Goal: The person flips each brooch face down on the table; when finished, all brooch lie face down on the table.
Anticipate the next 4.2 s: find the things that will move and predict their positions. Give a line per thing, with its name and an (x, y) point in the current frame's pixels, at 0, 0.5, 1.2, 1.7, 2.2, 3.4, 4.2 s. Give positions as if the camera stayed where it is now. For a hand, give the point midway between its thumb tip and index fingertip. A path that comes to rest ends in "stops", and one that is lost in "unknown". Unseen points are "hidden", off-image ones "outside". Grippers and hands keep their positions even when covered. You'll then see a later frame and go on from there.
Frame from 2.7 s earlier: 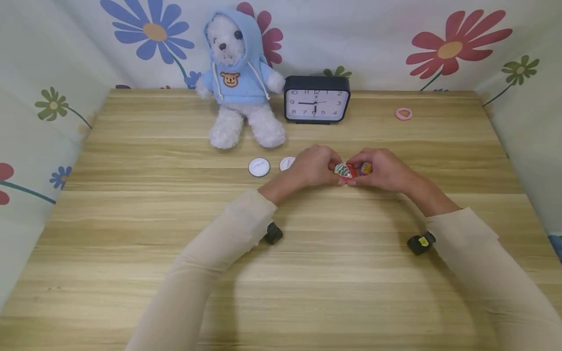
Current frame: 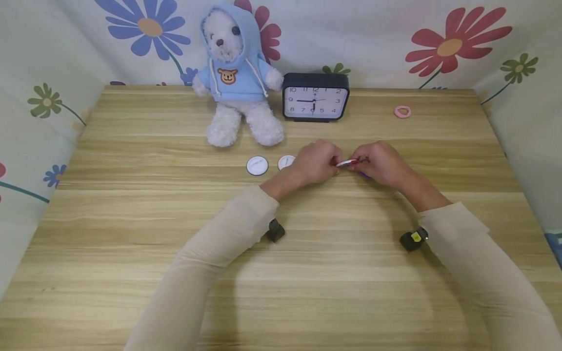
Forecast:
left hand: (332, 171) (328, 169) (336, 161) (335, 170) (336, 169) (351, 164) (360, 170)
right hand: (343, 167) (342, 161) (345, 162) (343, 167) (344, 167) (363, 162) (371, 171)

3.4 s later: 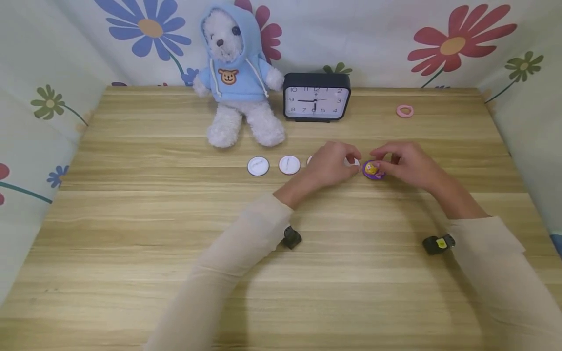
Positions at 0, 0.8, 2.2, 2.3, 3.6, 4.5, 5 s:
purple smiley round brooch: (373, 170) (375, 170) (377, 169) (377, 169) (380, 165) (384, 160) (392, 161)
left hand: (352, 164) (361, 170) (367, 171) (367, 171) (365, 168) (369, 163) (374, 168)
right hand: (365, 162) (372, 171) (374, 170) (374, 170) (375, 167) (382, 161) (387, 164)

